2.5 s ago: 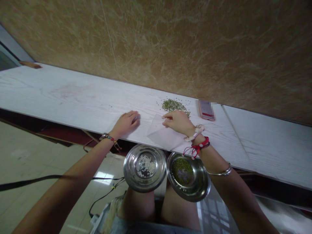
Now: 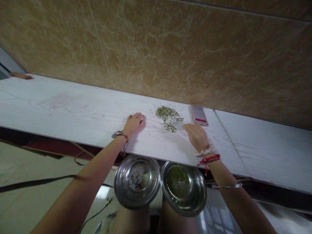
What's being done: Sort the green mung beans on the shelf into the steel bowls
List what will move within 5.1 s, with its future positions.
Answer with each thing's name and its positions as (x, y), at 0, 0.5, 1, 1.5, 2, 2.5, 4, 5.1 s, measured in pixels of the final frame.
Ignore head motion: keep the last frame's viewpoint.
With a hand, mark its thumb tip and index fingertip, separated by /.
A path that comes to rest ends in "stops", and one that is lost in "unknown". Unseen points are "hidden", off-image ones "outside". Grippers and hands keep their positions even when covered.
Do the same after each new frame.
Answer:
translucent plastic scraper: (179, 127) (187, 132) (183, 135) (188, 144) (175, 138) (181, 141) (183, 144) (178, 145)
right hand: (188, 129)/(180, 128) (196, 134)/(186, 132) (194, 139)/(184, 138) (201, 152)/(189, 148) (186, 143)/(176, 141) (191, 147)/(181, 143) (195, 149)/(183, 144) (188, 148)/(179, 147)

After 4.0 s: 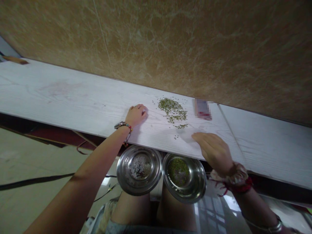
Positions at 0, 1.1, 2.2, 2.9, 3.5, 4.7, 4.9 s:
translucent plastic scraper: (188, 136) (182, 137) (203, 136) (204, 136) (203, 133) (203, 141) (203, 140)
right hand: (200, 141)/(187, 136) (193, 140)/(183, 139) (215, 138)/(208, 135) (217, 139)/(209, 136) (214, 135)/(206, 132) (219, 147)/(208, 143) (218, 146)/(207, 142)

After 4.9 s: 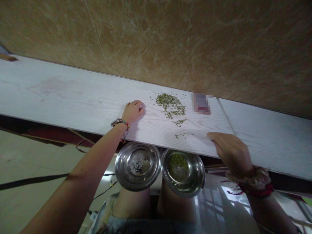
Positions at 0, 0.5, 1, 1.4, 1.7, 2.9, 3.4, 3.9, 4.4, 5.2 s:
translucent plastic scraper: (201, 135) (197, 137) (193, 135) (193, 132) (192, 133) (188, 141) (204, 138) (185, 142) (190, 146) (190, 120)
left hand: (141, 109)/(143, 107) (141, 109)/(143, 106) (141, 109)/(143, 106) (141, 109)/(143, 106) (141, 109)/(143, 107) (142, 109)/(143, 107) (142, 109)/(143, 106) (142, 109)/(143, 107) (142, 109)/(143, 107) (151, 118)/(150, 112)
right hand: (216, 140)/(206, 137) (210, 143)/(203, 138) (205, 140)/(198, 135) (203, 135)/(197, 132) (204, 136)/(197, 133) (201, 143)/(192, 143) (216, 140)/(209, 136) (196, 147)/(187, 143) (201, 152)/(194, 151) (198, 121)/(191, 120)

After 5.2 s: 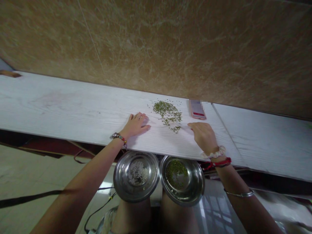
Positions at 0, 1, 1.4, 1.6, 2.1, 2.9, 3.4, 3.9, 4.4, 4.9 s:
translucent plastic scraper: (184, 127) (191, 149) (198, 148) (199, 147) (201, 162) (197, 150) (191, 149) (189, 153) (190, 149) (190, 151)
right hand: (192, 127)/(186, 126) (207, 158)/(194, 153) (214, 157)/(201, 150) (215, 154)/(203, 148) (219, 174)/(207, 168) (213, 157)/(202, 153) (205, 156)/(194, 152) (203, 160)/(192, 156) (205, 157)/(192, 151) (206, 157)/(193, 153)

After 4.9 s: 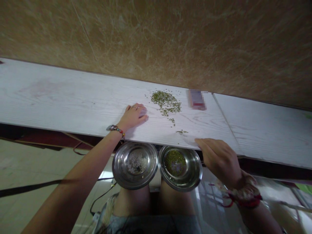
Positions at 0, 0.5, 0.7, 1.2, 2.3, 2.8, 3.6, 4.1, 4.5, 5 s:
translucent plastic scraper: (190, 140) (190, 138) (189, 142) (188, 143) (190, 154) (195, 139) (194, 139) (197, 141) (195, 150) (198, 135)
right hand: (206, 146)/(192, 142) (205, 145)/(191, 138) (205, 149)/(191, 142) (201, 151)/(189, 144) (205, 162)/(195, 159) (211, 146)/(200, 142) (209, 143)/(197, 140) (215, 147)/(203, 143) (212, 158)/(200, 154) (211, 140)/(202, 133)

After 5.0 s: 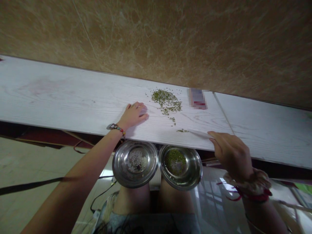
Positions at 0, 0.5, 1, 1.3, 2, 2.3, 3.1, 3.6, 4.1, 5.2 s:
translucent plastic scraper: (199, 135) (199, 135) (202, 135) (197, 133) (190, 142) (194, 142) (193, 137) (197, 144) stops
right hand: (213, 139)/(203, 133) (215, 141)/(205, 136) (218, 140)/(208, 137) (209, 136)/(201, 133) (204, 148)/(195, 145) (211, 149)/(200, 145) (207, 141)/(195, 138) (215, 151)/(201, 144) (215, 149)/(202, 140) (218, 150)/(206, 148)

